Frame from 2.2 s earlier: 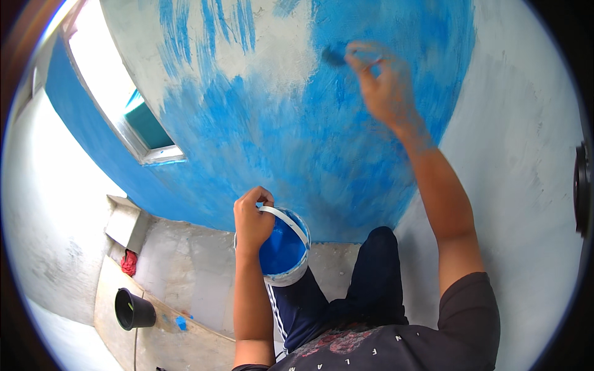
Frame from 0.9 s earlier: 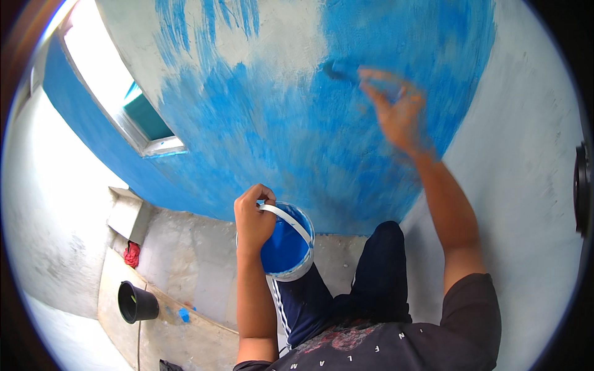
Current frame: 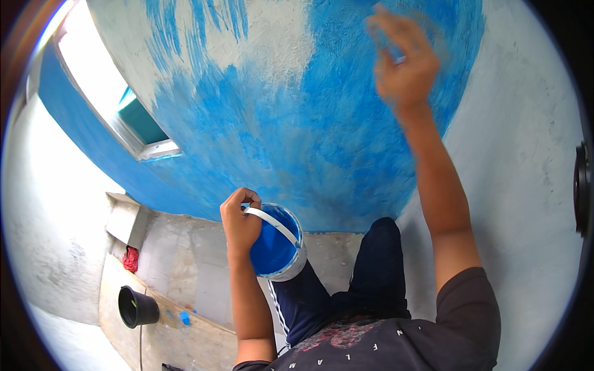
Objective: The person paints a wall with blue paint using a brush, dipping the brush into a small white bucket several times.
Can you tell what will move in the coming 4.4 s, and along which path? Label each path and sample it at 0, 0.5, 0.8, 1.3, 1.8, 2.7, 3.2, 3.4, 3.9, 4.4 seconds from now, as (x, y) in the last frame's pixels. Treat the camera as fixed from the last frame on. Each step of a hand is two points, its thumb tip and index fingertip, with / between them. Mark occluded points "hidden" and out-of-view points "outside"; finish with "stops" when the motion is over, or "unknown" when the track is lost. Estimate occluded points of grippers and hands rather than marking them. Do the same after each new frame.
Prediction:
small white paint bucket: (275, 243) (272, 244) (274, 243) (269, 245) (267, 246) (266, 246) (262, 246) (266, 245) stops
blue-stained paintbrush: (380, 32) (320, 8) (300, 21) outside (291, 125) (269, 214) (269, 228) (269, 234) (274, 229) (267, 224)
left hand: (254, 204)/(254, 202) (256, 204)/(256, 202) (258, 203)/(258, 200) (254, 205)/(253, 203) (255, 206)/(253, 203) (246, 258)/(248, 257) (244, 266)/(245, 252) (247, 266)/(248, 254) (250, 262)/(255, 257) (252, 261)/(256, 258)
right hand: (367, 48)/(360, 26) (326, 10)/(322, 6) (301, 56)/(287, 43) outside (300, 141)/(295, 131) (283, 192)/(279, 195) (266, 216)/(268, 217) (263, 231)/(267, 228) (270, 227)/(273, 224) (271, 229)/(265, 223)

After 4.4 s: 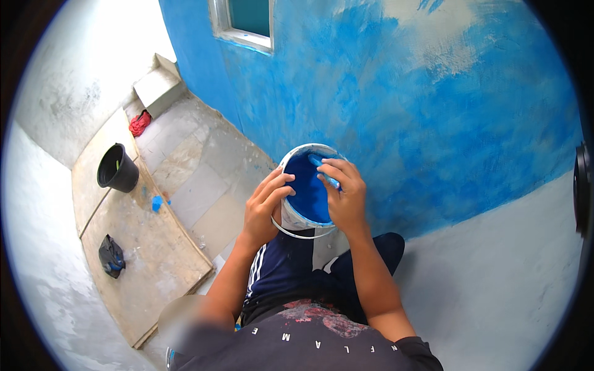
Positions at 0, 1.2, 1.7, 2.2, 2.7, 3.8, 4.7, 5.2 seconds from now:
blue-stained paintbrush: (323, 170) (350, 167) (374, 154) (431, 94) (466, 84) (511, 96) (517, 48) (455, 88)
left hand: (282, 194)/(290, 193) (261, 186)/(267, 188) (276, 148)/(281, 151) (316, 142)/(319, 143) (318, 147)/(321, 148) (311, 146)/(313, 149) stops
right hand: (323, 176)/(322, 167) (364, 170)/(365, 167) (384, 157)/(386, 148) (434, 113)/(430, 102) (463, 104)/(463, 90) (508, 98)/(509, 92) (513, 58)/(514, 51) (452, 91)/(452, 85)

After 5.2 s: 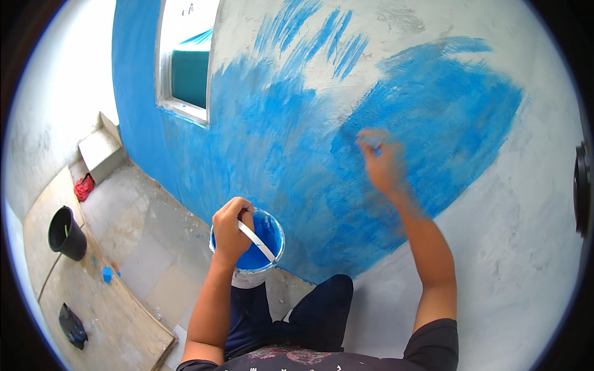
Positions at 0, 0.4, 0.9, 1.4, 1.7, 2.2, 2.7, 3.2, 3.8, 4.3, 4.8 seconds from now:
blue-stained paintbrush: (364, 138) (394, 105) (443, 82) (319, 186) (377, 95) (318, 141) (382, 41) (345, 78) (313, 144) (380, 94) (392, 110)
left hand: (244, 211)/(247, 212) (244, 211)/(247, 211) (236, 210)/(238, 211) (242, 211)/(245, 213) (237, 211)/(241, 212) (239, 211)/(243, 212) (228, 212)/(232, 213) (224, 212)/(229, 213) (228, 211)/(234, 212) (229, 213)/(235, 215) (234, 217)/(241, 217)
right hand: (361, 142)/(361, 136) (381, 125)/(382, 114) (433, 86)/(434, 80) (322, 188)/(319, 183) (383, 97)/(382, 96) (312, 151)/(312, 143) (367, 58)/(367, 49) (341, 82)/(339, 82) (318, 152)/(314, 150) (358, 126)/(362, 112) (391, 110)/(388, 105)

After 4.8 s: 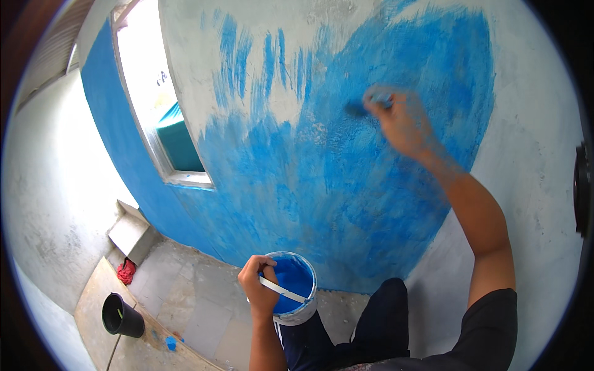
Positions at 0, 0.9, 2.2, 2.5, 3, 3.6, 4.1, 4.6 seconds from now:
blue-stained paintbrush: (368, 108) (336, 118) (356, 38) (306, 189) (288, 263) (287, 265) (288, 263) (293, 265)
left hand: (263, 266)/(270, 265) (262, 264)/(267, 264) (263, 261)/(266, 261) (267, 259)/(271, 259) (245, 266)/(250, 269) (272, 293)/(269, 283) (276, 329)/(268, 310) (278, 294)/(257, 302)
right hand: (366, 108)/(361, 105) (324, 153)/(320, 143) (351, 62)/(349, 57) (307, 201)/(310, 198) (285, 259)/(289, 257) (283, 270)/(283, 264) (284, 268)/(284, 261) (288, 270)/(288, 264)

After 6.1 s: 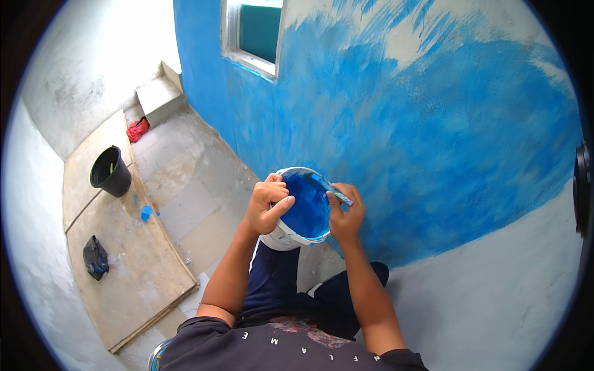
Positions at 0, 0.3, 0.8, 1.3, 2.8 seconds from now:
small white paint bucket: (299, 209) (299, 211) (285, 209) (280, 206) (277, 204)
blue-stained paintbrush: (329, 187) (348, 175) (440, 89) (401, 101) (428, 87)
left hand: (293, 199)/(271, 207) (303, 169)/(286, 186) (297, 150)/(289, 172) (295, 151)/(284, 172) (291, 154)/(285, 175)
right hand: (329, 191)/(334, 186) (353, 177)/(355, 175) (435, 93)/(437, 83) (401, 130)/(392, 115) (426, 109)/(421, 93)

